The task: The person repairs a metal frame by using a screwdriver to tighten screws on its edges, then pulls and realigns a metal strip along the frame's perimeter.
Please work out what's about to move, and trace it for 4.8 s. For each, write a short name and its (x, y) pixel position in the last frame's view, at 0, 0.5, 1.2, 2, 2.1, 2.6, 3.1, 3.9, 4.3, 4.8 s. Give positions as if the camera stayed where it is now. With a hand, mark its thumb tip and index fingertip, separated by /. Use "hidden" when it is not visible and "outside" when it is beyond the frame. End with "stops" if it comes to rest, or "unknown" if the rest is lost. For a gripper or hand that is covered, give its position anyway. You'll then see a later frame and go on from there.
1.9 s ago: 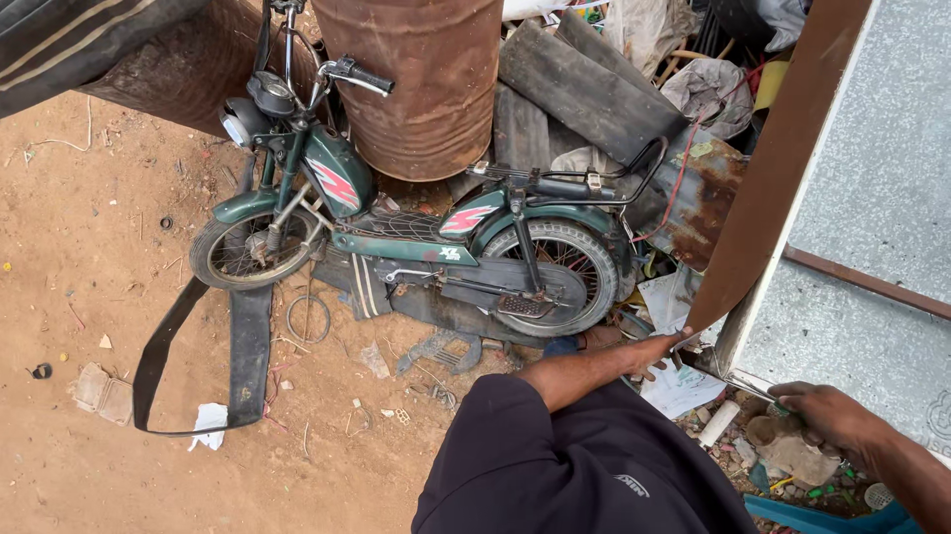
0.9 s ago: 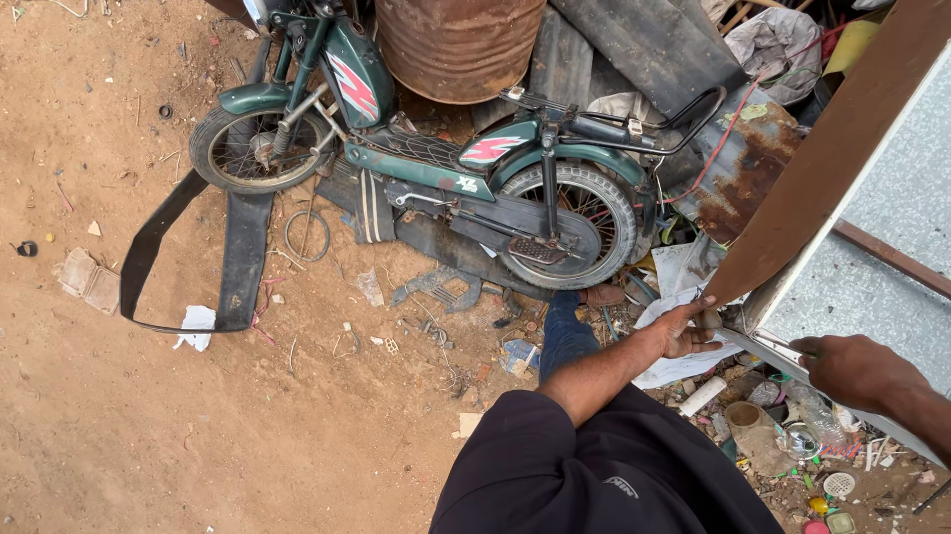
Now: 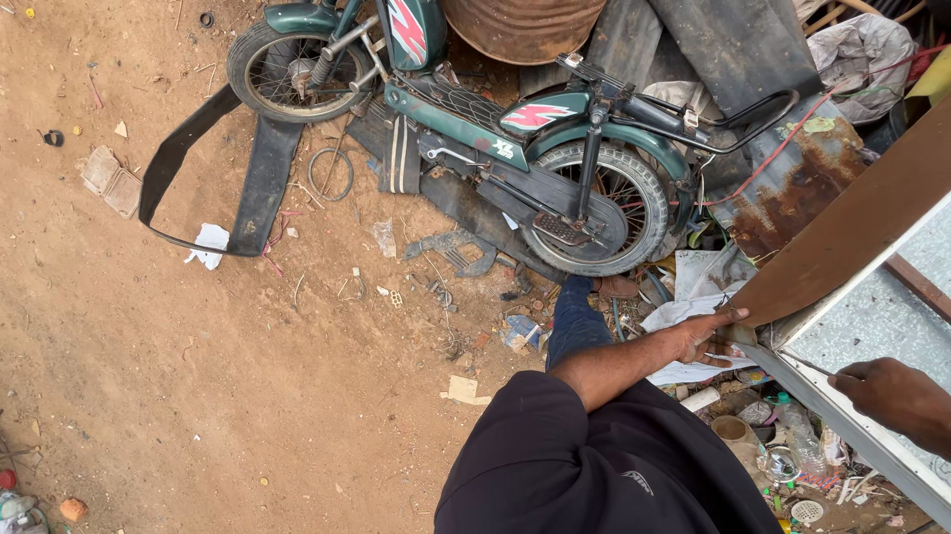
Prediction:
green-handled screwdriver: (832, 375) (845, 342) (843, 308) (817, 318) (812, 318) (833, 315) (845, 309) (832, 304) (837, 293) (819, 284)
left hand: (752, 307)/(750, 334) (741, 284)/(738, 306) (731, 264)/(724, 282) (730, 266)/(722, 289) (732, 267)/(723, 290) (725, 267)/(718, 291) (698, 250)/(674, 247) (794, 278)/(811, 278) (789, 284)/(812, 282) (787, 281)/(798, 279)
right hand: (837, 382)/(844, 384) (854, 345)/(880, 356) (845, 310)/(871, 329) (858, 338)/(866, 333) (862, 342)/(859, 328) (864, 343)/(874, 340) (857, 326)/(877, 322) (844, 314)/(860, 316) (864, 322)/(846, 305) (836, 315)/(843, 321)

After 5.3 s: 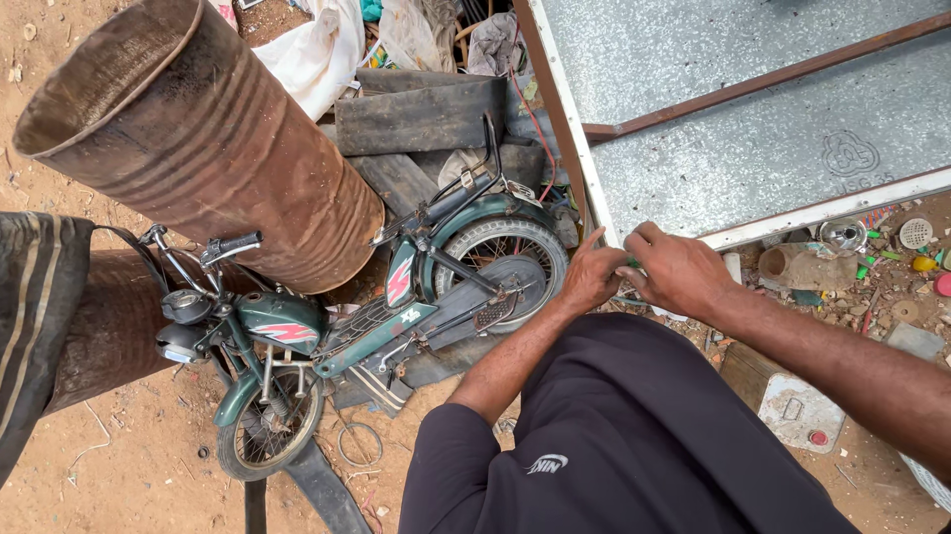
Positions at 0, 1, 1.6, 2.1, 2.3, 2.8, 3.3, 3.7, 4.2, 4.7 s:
green-handled screwdriver: (632, 263) (636, 261) (662, 257) (652, 269) (649, 265) (652, 292) (787, 344) (736, 394) (718, 364) (708, 344)
left hand: (621, 272)/(630, 262) (622, 260)/(612, 241) (638, 262)/(630, 249) (639, 274)/(633, 254) (639, 269)/(636, 250) (622, 252)/(641, 248) (631, 278)/(634, 280) (626, 285)/(631, 288) (629, 306)/(640, 279) (631, 313)/(621, 281)
right hand: (637, 278)/(640, 255) (620, 273)/(615, 271) (684, 263)/(641, 251) (664, 273)/(631, 260) (632, 282)/(644, 258) (672, 306)/(656, 287) (794, 362)/(812, 355) (745, 413)/(756, 406) (701, 365)/(703, 362) (701, 346)/(712, 347)

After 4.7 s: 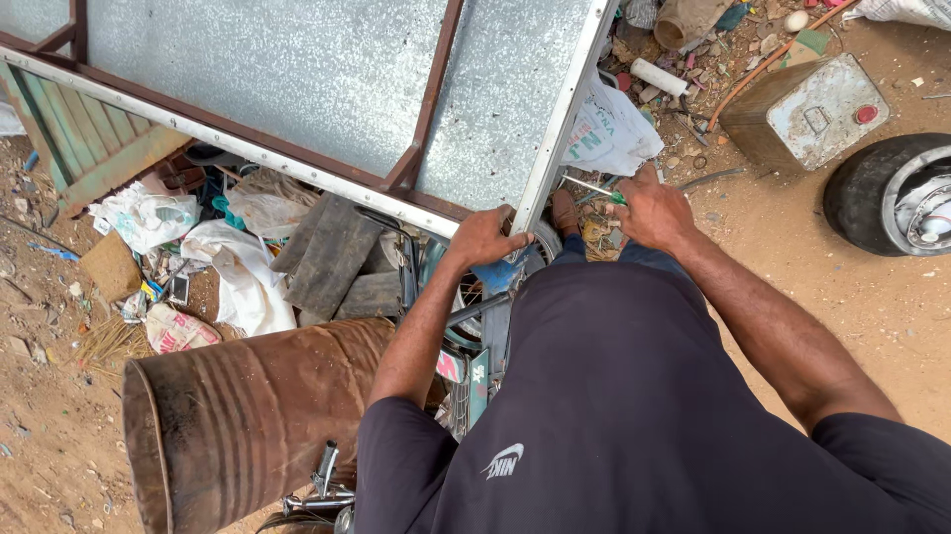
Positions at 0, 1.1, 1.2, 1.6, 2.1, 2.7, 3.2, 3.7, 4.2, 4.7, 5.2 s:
green-handled screwdriver: (611, 196) outside outside outside outside outside outside (706, 63) (752, 224) (769, 234) (773, 249)
left hand: (532, 241)/(513, 218) outside outside outside outside outside outside outside outside outside outside
right hand: (605, 205)/(618, 192) outside outside outside outside outside outside unknown

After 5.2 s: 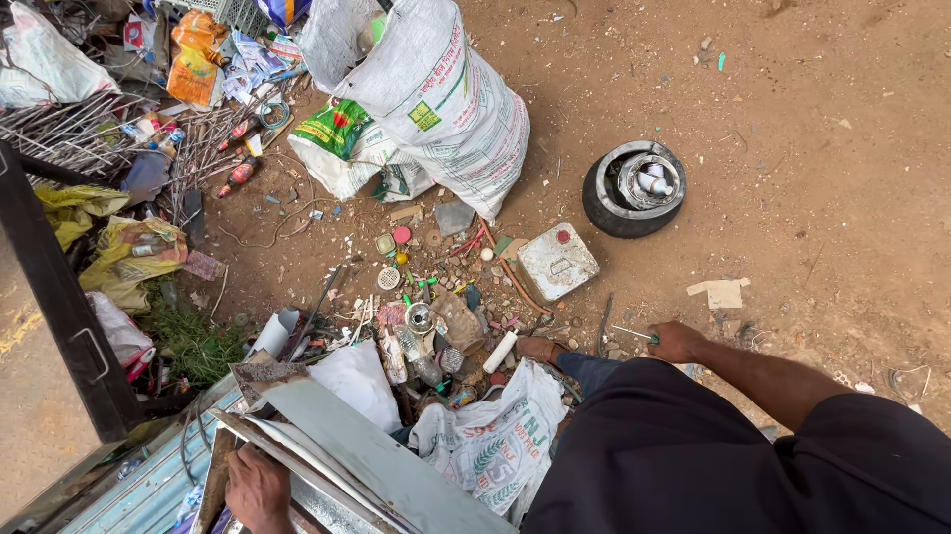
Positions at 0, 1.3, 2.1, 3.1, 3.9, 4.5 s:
green-handled screwdriver: (648, 338) (679, 334) (671, 337) (675, 317) (518, 216) (293, 231)
left hand: (268, 444)/(254, 451) (296, 427)/(281, 415) (293, 408)/(288, 404) (296, 424)/(294, 420) (330, 414)/(322, 413) (277, 239)/(249, 244)
right hand: (639, 350)/(642, 332) (663, 346)/(671, 343) (653, 351)/(667, 348) (659, 327)/(670, 325) (517, 222)/(515, 217) (297, 232)/(296, 230)

